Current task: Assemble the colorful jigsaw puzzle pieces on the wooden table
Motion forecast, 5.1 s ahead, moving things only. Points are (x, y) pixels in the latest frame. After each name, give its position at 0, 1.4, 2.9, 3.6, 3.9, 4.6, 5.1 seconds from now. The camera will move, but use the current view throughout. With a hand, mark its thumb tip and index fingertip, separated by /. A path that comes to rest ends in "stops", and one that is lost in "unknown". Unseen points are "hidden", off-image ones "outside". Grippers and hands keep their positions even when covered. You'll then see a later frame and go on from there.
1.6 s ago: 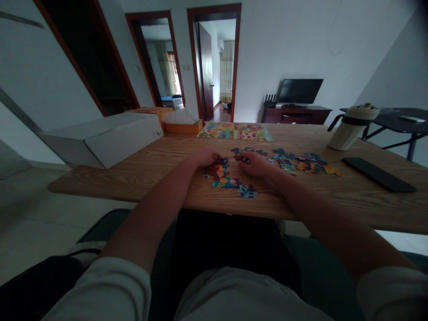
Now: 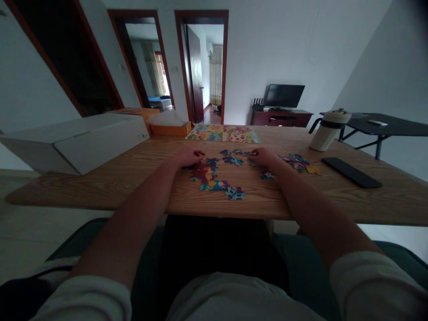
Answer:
left hand: (203, 159)/(204, 157) (198, 157)/(202, 154) (201, 164)/(210, 163) (203, 165)/(208, 164) (202, 163)/(206, 162) (199, 158)/(199, 154) (209, 167)/(208, 159)
right hand: (249, 158)/(251, 154) (237, 157)/(234, 149) (236, 158)/(235, 142) (235, 159)/(233, 143) (236, 158)/(234, 143) (289, 121)/(291, 116) (315, 121)/(314, 120)

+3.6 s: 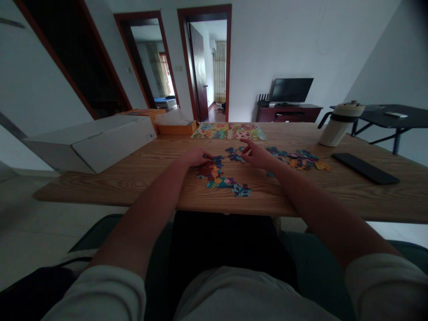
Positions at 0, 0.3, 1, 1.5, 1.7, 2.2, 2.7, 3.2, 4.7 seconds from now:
left hand: (209, 162)/(213, 162) (208, 161)/(212, 159) (204, 156)/(205, 152) (214, 164)/(213, 157) stops
right hand: (241, 156)/(239, 140) (241, 155)/(240, 140) (296, 116)/(298, 111) (324, 115)/(323, 114) (331, 112)/(328, 111) (299, 161)/(301, 159) (297, 166)/(302, 161) (296, 156)/(293, 152) (247, 149)/(246, 148)

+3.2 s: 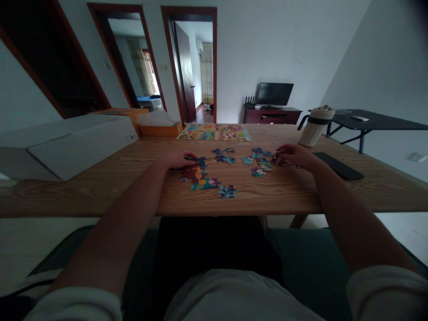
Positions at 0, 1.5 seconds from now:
right hand: (279, 156)/(277, 153) (233, 151)/(233, 150)

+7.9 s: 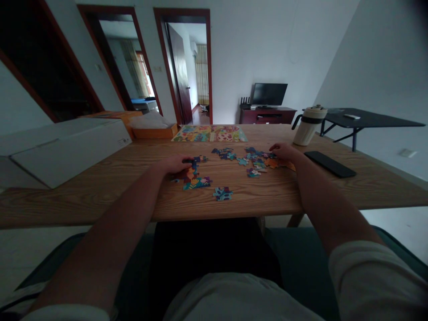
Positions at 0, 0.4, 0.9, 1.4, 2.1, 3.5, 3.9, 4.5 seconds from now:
right hand: (272, 153)/(269, 153) (270, 152)/(270, 155) (270, 138)/(271, 144) (284, 140)/(286, 148) (275, 154)/(281, 157) (275, 164)/(272, 164) (280, 155)/(280, 158) (274, 153)/(273, 154)

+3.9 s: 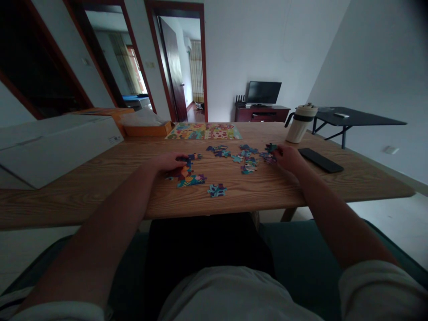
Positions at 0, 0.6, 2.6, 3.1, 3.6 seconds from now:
teal and red puzzle piece: (272, 149) (269, 148) (273, 172) stops
dark blue and orange puzzle piece: hidden hidden (284, 157) (278, 157) (262, 153)
right hand: (273, 152)/(273, 155) (267, 150)/(267, 152) (286, 153)/(285, 160) (281, 152)/(277, 157) (260, 147)/(259, 150)

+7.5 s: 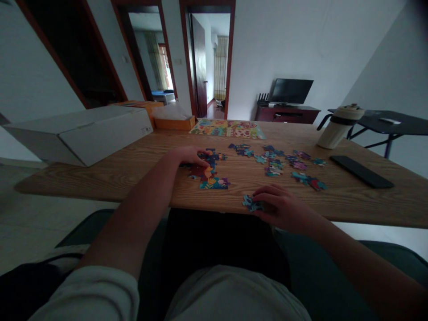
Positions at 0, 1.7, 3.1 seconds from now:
left hand: (207, 167)/(210, 154) (210, 160)/(208, 152) (221, 156)/(220, 151)
right hand: (256, 211)/(251, 205) (239, 146)/(245, 144) (226, 151)/(225, 152)

